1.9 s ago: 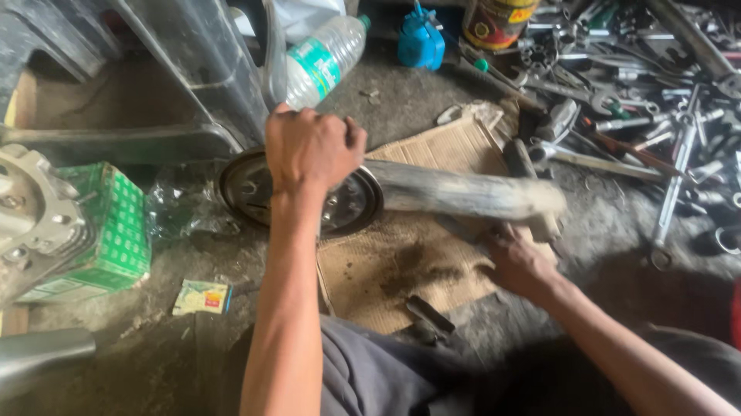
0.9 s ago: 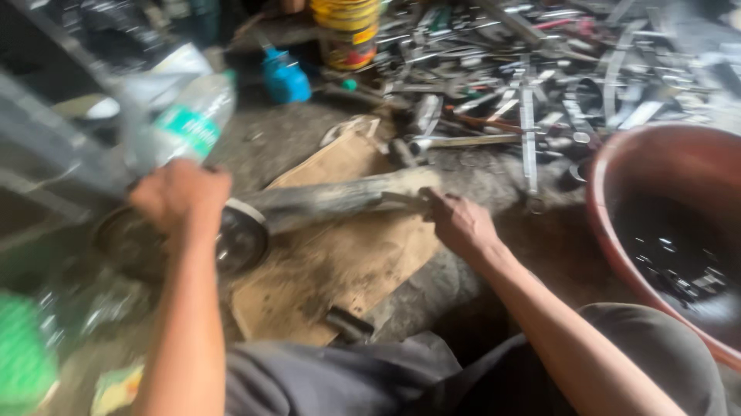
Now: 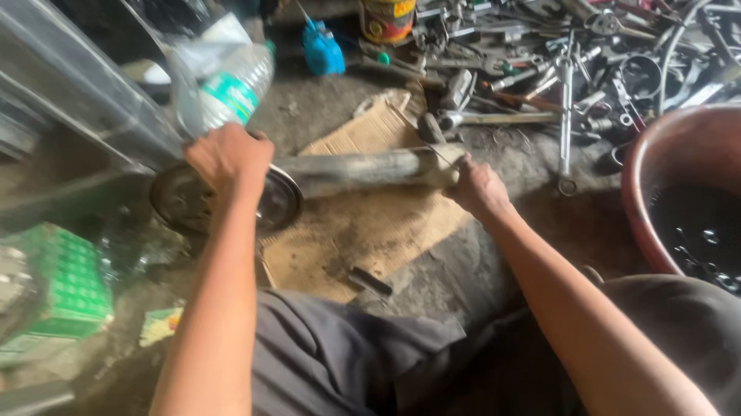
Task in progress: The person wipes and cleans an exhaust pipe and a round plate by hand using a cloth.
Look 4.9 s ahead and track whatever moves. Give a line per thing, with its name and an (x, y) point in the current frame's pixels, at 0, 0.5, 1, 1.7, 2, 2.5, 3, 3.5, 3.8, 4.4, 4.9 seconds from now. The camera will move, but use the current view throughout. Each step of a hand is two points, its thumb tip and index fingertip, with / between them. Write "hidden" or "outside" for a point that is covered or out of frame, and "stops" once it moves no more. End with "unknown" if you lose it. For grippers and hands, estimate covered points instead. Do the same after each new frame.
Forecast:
metal pipe with round plate: (315, 174) (306, 169) stops
flat steel saw blade: (447, 161) (456, 177) (470, 178) (466, 180) (464, 177) (464, 181) (468, 184) (466, 189) (461, 183) (451, 188) (462, 179)
left hand: (257, 135)/(243, 145) (371, 178)/(350, 146) (378, 179)/(356, 142) (383, 178)/(361, 142) (382, 179)/(361, 144) (381, 177)/(360, 141) (383, 180)/(360, 143) (378, 176)/(359, 141) (379, 177)/(359, 141) (379, 175)/(359, 138) (380, 185)/(360, 139)
right hand: (444, 189)/(462, 159) (452, 187)/(462, 166) (473, 183)/(459, 173) (462, 188)/(456, 179) (464, 183)/(461, 176) (468, 185)/(466, 181) (474, 190)/(472, 183) (471, 195)/(467, 185) (462, 186)/(456, 178) (448, 188)/(441, 175) (470, 184)/(479, 184)

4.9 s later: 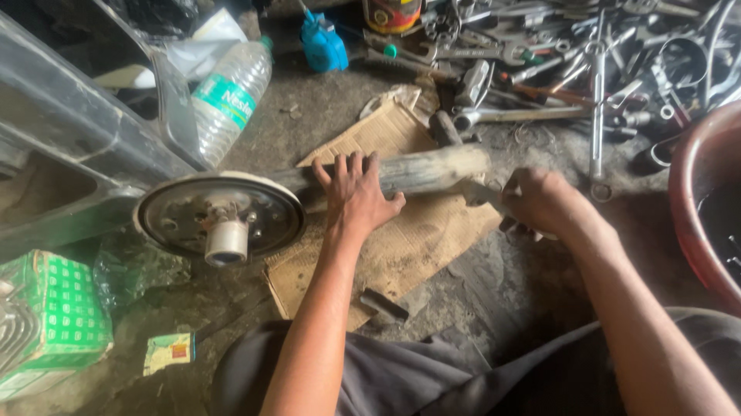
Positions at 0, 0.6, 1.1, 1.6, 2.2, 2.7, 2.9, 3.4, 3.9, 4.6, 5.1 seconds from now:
flat steel saw blade: (489, 194) (486, 172) (479, 171) (447, 193) (459, 185) (517, 163) (504, 181) (449, 159) (486, 153) (472, 153) (501, 184)
right hand: (499, 201)/(508, 199) (505, 165)/(513, 146) (499, 144)/(507, 143) (483, 158)/(486, 168) (497, 153)/(499, 158) (539, 145)/(553, 125) (531, 174)/(525, 159) (458, 191)/(468, 171) (486, 173)/(490, 168) (471, 190)/(486, 149) (526, 172)/(526, 178)

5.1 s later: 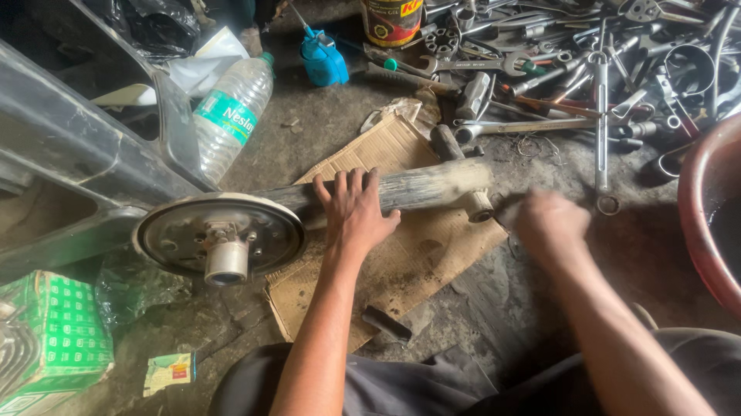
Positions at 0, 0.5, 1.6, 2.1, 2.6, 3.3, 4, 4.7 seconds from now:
flat steel saw blade: (505, 211) (467, 307) stops
small dark abrasive cloth: (387, 325) (387, 325) (482, 191) (457, 189) (409, 208) (473, 179) (440, 209) (472, 177)
left hand: (396, 218)/(372, 169) (395, 217)/(373, 170) (396, 220)/(373, 170) (393, 221)/(374, 171) (377, 216)/(375, 166) (377, 226)/(369, 172) stops
right hand: (530, 187)/(530, 193) (400, 304)/(408, 293) (472, 185)/(468, 177) (458, 196)/(449, 186) (401, 228)/(401, 212) (460, 174)/(474, 176) (428, 208)/(454, 183) (447, 191)/(469, 170)

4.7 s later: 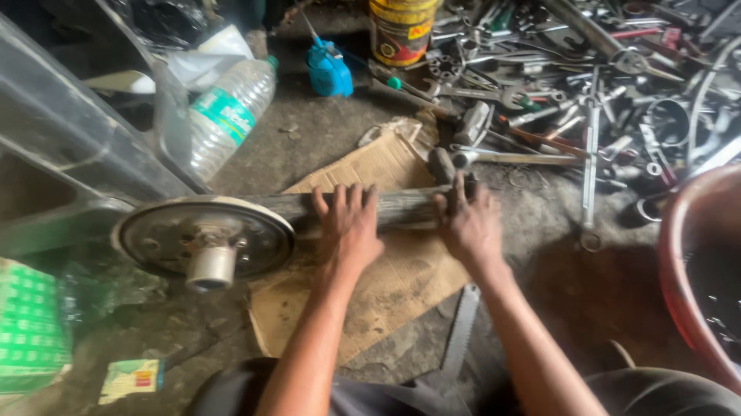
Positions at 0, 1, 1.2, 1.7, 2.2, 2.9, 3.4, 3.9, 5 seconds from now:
small dark abrasive cloth: (468, 190) (445, 204) (471, 180) (461, 181) (465, 182) (470, 184) hidden hidden hidden
left hand: (374, 236)/(372, 181) (387, 229)/(376, 177) (385, 238)/(376, 173) (387, 250)/(376, 177) (390, 252)/(380, 180) (386, 250)/(377, 177) (384, 255)/(379, 178) (386, 251)/(381, 176) (387, 239)/(379, 171)
right hand: (443, 202)/(465, 183) (432, 203)/(462, 176) (464, 162)/(478, 174) (458, 172)/(475, 168) (443, 183)/(464, 164) (463, 183)/(483, 170) (458, 176)/(478, 157) (419, 204)/(438, 175) (518, 221)/(493, 193)

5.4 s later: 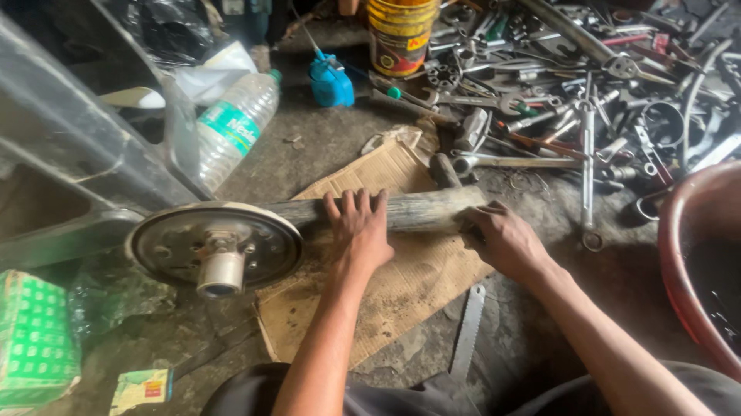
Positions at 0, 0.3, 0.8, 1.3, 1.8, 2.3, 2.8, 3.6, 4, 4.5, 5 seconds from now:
small dark abrasive cloth: (475, 226) (478, 235) (476, 232) (471, 238) (467, 236) (471, 243) (468, 242) (459, 245) (465, 242) stops
left hand: (383, 251)/(381, 189) (393, 250)/(380, 189) (423, 242)/(445, 211) (465, 259)/(455, 232) (456, 238)/(459, 229) (462, 238)/(449, 237) (461, 240)/(439, 241) (455, 241)/(455, 246) (452, 235)/(450, 240) (460, 235)/(456, 239) (464, 246)/(461, 250)
right hand: (464, 234)/(460, 218) (472, 230)/(463, 229) (470, 216)/(478, 210) (468, 231)/(472, 217) (472, 221)/(482, 223) (476, 221)/(474, 234) (472, 216)/(458, 231) (454, 234)/(474, 255) (465, 217)/(458, 233) (460, 213)/(454, 233) (455, 220)/(459, 241)

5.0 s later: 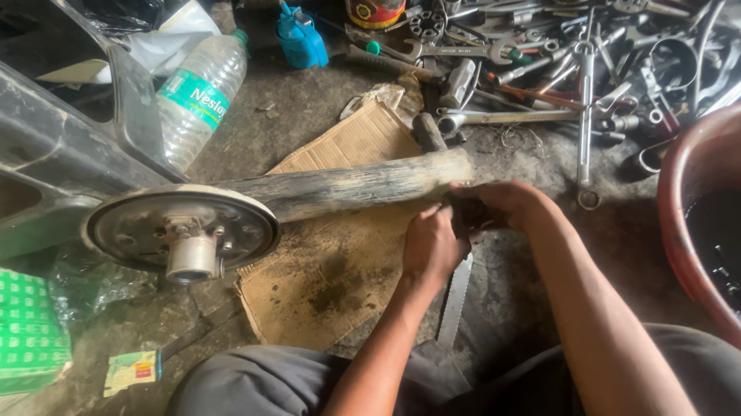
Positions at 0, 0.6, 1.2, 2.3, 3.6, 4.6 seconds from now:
metal pipe with round plate: (293, 196) (307, 196) (299, 196) (302, 194) (329, 189) (310, 194)
small dark abrasive cloth: (464, 211) (462, 209) (469, 210) (470, 210) (493, 199) (473, 210)
left hand: (457, 213)/(455, 217) (470, 228)/(462, 202) (474, 225)/(458, 192) (476, 231)/(461, 196) (454, 180)/(445, 190) (473, 229)/(471, 192)
right hand: (450, 185)/(456, 208) (453, 195)/(486, 191) (456, 182)/(458, 206) (461, 186)/(463, 207) (478, 190)/(487, 205) (464, 195)/(478, 214)

